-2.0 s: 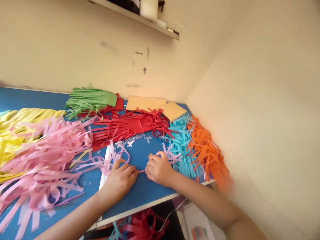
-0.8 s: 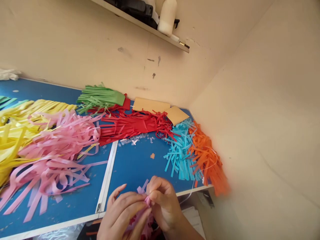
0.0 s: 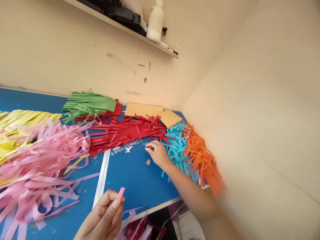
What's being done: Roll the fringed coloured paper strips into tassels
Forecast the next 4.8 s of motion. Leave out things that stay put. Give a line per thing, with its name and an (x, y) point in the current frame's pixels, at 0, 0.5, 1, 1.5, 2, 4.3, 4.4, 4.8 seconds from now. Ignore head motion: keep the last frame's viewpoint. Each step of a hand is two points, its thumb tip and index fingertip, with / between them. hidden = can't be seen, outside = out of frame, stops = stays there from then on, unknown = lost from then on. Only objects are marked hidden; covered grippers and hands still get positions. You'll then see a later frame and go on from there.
pink fringed paper tassel: (130, 223) (118, 223) (131, 221) (132, 210) (135, 213) hidden hidden (127, 237)
white string: (178, 211) (178, 211) (178, 211) (178, 211) (178, 211) (148, 196) (141, 201) (136, 204)
right hand: (146, 151)/(145, 150) (138, 178)/(136, 178) (144, 196)/(143, 200) (140, 202)/(139, 200) (144, 206)/(143, 207) (159, 194)/(158, 204) (149, 202)/(148, 215) (139, 210)/(131, 214)

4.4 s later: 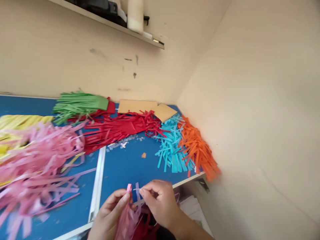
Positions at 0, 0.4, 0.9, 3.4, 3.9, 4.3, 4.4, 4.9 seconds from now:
white string: (138, 190) (128, 196) (130, 194) hidden hidden hidden hidden hidden
right hand: (142, 189)/(142, 200) (132, 197)/(125, 201) (133, 198)/(142, 215) (165, 151)/(164, 149) (137, 165)/(135, 163) (55, 190)/(48, 184) (5, 201)/outside outside

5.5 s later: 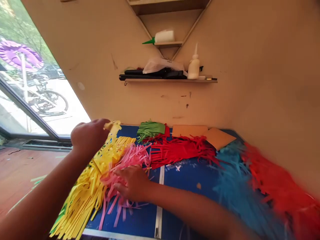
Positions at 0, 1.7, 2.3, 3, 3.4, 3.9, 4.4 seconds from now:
yellow fringed paper tassel: (106, 148) (188, 198) (189, 198) (192, 196) (189, 192) stops
left hand: (112, 122)/(108, 121) (181, 231)/(187, 207) (182, 189)/(177, 196) (184, 195)/(185, 201) (180, 193)/(183, 198) (183, 190)/(181, 193) (182, 188)/(177, 193)
right hand: (111, 183)/(111, 174) (199, 215)/(194, 213) (197, 193)/(199, 198) (202, 193)/(198, 190) (205, 205)/(197, 196) (197, 191)/(199, 195) (196, 189)/(201, 192)

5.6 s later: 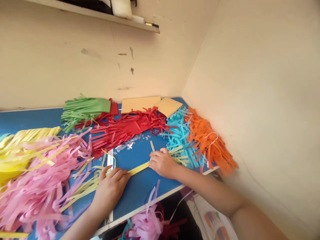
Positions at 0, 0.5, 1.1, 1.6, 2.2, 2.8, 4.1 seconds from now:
yellow fringed paper tassel: (139, 169) (139, 169) (138, 168) (139, 169) (140, 170) (138, 180) (83, 239)
left hand: (127, 176)/(132, 175) (127, 174)/(126, 178) (130, 173)/(135, 175) (128, 176)/(132, 174) (130, 173)/(127, 175) (130, 179)/(136, 178) (63, 223)/(76, 216)
right hand: (148, 164)/(150, 165) (151, 161)/(153, 163) (144, 165)/(147, 167) (145, 165)/(147, 168) (150, 163)/(153, 163) (141, 175)/(145, 174) (99, 161)/(100, 161)

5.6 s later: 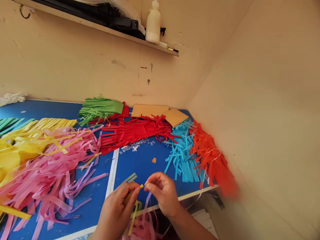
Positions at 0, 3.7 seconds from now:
yellow fringed paper tassel: (134, 203) (144, 219)
left hand: (140, 189)/(140, 191) (143, 198)/(140, 201)
right hand: (145, 185)/(148, 183) (188, 174)/(187, 180)

